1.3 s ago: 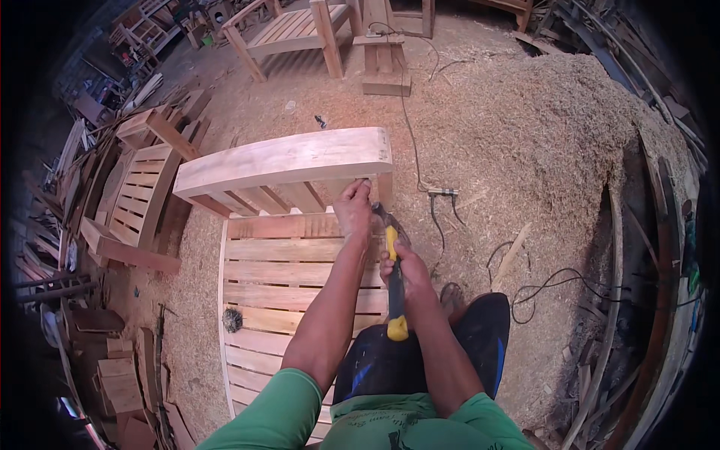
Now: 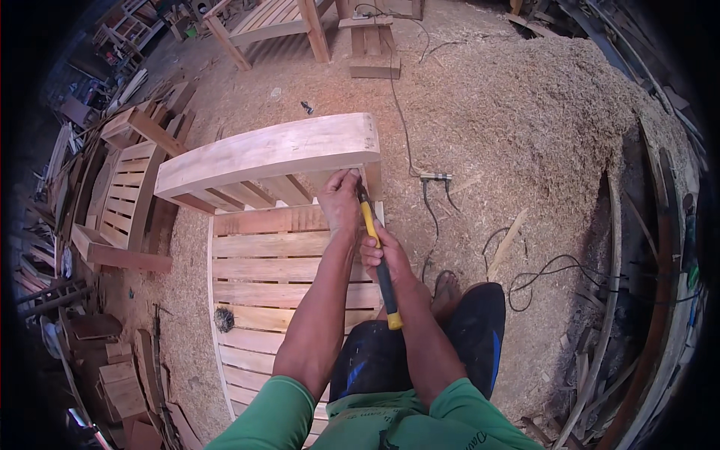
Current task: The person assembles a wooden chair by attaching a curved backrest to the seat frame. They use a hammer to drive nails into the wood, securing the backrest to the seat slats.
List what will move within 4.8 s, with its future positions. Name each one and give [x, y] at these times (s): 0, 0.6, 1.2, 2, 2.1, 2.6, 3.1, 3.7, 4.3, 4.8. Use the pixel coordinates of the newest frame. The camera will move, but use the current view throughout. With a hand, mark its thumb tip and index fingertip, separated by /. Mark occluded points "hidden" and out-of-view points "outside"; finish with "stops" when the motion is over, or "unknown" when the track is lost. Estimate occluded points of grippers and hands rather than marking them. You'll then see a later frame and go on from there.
yellow and black hammer: [378, 252] [372, 256] [383, 265] [354, 251] [354, 256] [351, 261] [354, 274] [370, 280] [368, 270] [392, 258]
left hand: [355, 169]/[355, 167] [356, 171]/[358, 170] [332, 172]/[317, 138] [337, 168]/[335, 120] [340, 169]/[334, 121] unknown
right hand: [378, 219]/[369, 226] [374, 226]/[364, 227] [384, 238]/[376, 241] [364, 224]/[356, 232] [366, 225]/[356, 241] [362, 233]/[354, 237] [364, 245]/[356, 253] [375, 252]/[372, 251] [370, 243]/[367, 241] [390, 230]/[388, 235]

